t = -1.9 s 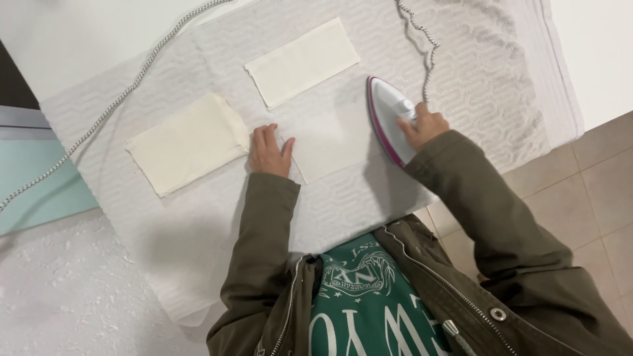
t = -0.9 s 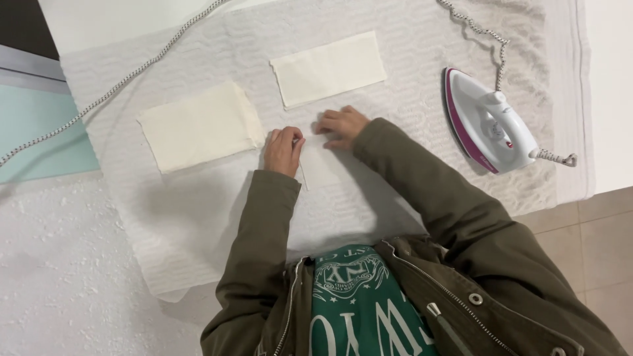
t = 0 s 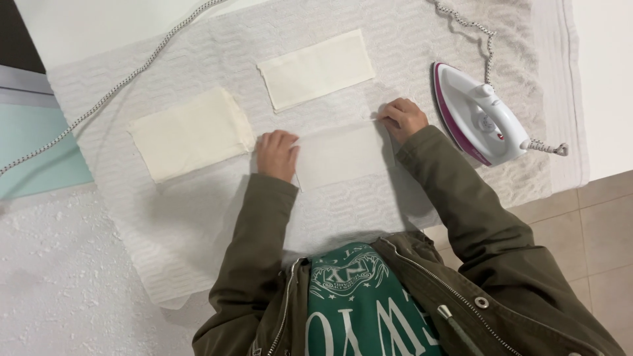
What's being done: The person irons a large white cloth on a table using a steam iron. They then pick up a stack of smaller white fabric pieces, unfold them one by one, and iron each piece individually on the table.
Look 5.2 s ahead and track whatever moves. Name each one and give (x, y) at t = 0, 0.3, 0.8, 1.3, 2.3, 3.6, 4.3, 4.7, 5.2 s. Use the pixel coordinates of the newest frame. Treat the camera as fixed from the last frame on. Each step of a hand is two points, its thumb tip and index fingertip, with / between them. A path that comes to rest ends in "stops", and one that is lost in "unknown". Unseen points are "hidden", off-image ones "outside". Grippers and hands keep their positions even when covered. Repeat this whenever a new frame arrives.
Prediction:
white and magenta steam iron: (479, 115) (479, 115) (479, 115) (479, 115) (424, 111) (379, 116) (353, 123) (334, 129) (313, 135)
left hand: (298, 145)/(298, 138) (364, 141)/(367, 118) (365, 142)/(370, 119) (365, 139)/(370, 118) (346, 137)/(354, 121) (292, 149)/(298, 138) (284, 156)/(289, 146) (273, 162)/(278, 152) (256, 173)/(258, 159)
right hand: (382, 121)/(381, 116) (382, 120)/(380, 117) (383, 121)/(379, 117) (443, 109)/(437, 91) (414, 128)/(432, 109) (371, 133)/(386, 113) (344, 142)/(358, 120) (327, 147)/(342, 126) (305, 150)/(321, 129)

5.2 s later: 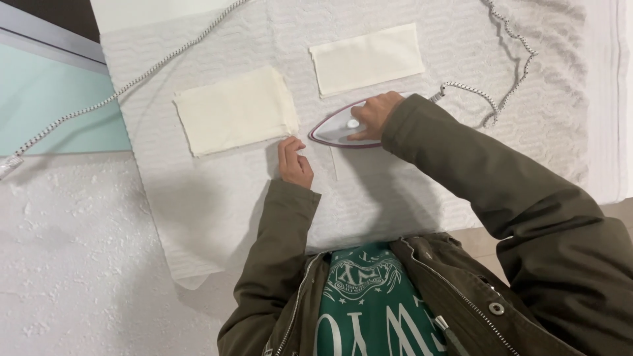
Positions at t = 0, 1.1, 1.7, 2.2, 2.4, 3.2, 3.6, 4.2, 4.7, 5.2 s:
white and magenta steam iron: (360, 123) (358, 121) (401, 128) (435, 126) (445, 119) (382, 132) (457, 123) (517, 120) stops
thin white fabric piece: (376, 157) (376, 157) (376, 157) (376, 157) (376, 157) (376, 157) (376, 157) (376, 157) (389, 151) (414, 152)
left hand: (296, 157)/(301, 142) (294, 159)/(298, 144) (307, 162)/(329, 138) (309, 158)/(330, 138) (310, 158)/(330, 138) (305, 161)/(313, 141) (349, 138)/(359, 129) (416, 115)/(415, 111) (426, 127)/(426, 117) (384, 158)/(378, 132)
right hand: (349, 137)/(366, 119) (345, 138)/(363, 119) (389, 136)/(405, 116) (423, 131)/(441, 113) (433, 129)/(451, 111) (369, 144)/(386, 126) (444, 125)/(466, 110) (453, 135)/(472, 119) (413, 159)/(422, 139) (409, 123)/(406, 109)

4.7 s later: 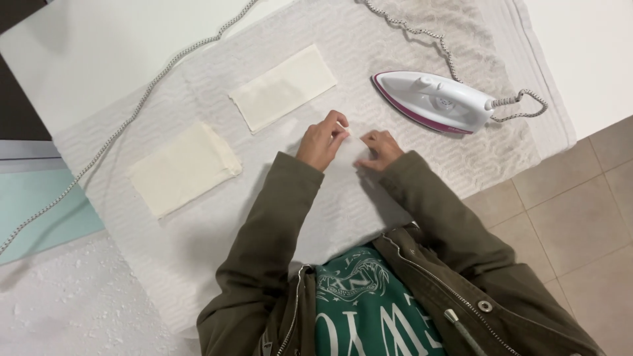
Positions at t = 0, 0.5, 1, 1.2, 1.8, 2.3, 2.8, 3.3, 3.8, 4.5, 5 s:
white and magenta steam iron: (435, 102) (435, 102) (435, 102) (435, 102) (435, 102) (435, 102) (435, 102) (435, 102) (435, 102) (406, 112) (389, 120)
thin white fabric piece: (324, 164) (342, 160) (319, 171) stops
left hand: (348, 133)/(344, 124) (311, 176)/(300, 153) (282, 184)/(278, 179) (279, 175)/(275, 173) (295, 201)/(287, 193) (292, 197)/(281, 188) (275, 169)/(272, 166) (336, 153)/(334, 131) (335, 153)/(339, 133) (327, 156)/(338, 134) (322, 156)/(327, 142)
right hand: (357, 162)/(361, 140) (327, 136)/(321, 124) (326, 158)/(321, 139) (347, 141)/(346, 128) (360, 152)/(364, 130) (361, 161)/(367, 132) (350, 130)/(348, 123) (354, 130)/(350, 127) (354, 132)/(350, 128) (401, 121)/(416, 97) (385, 137)/(399, 114)

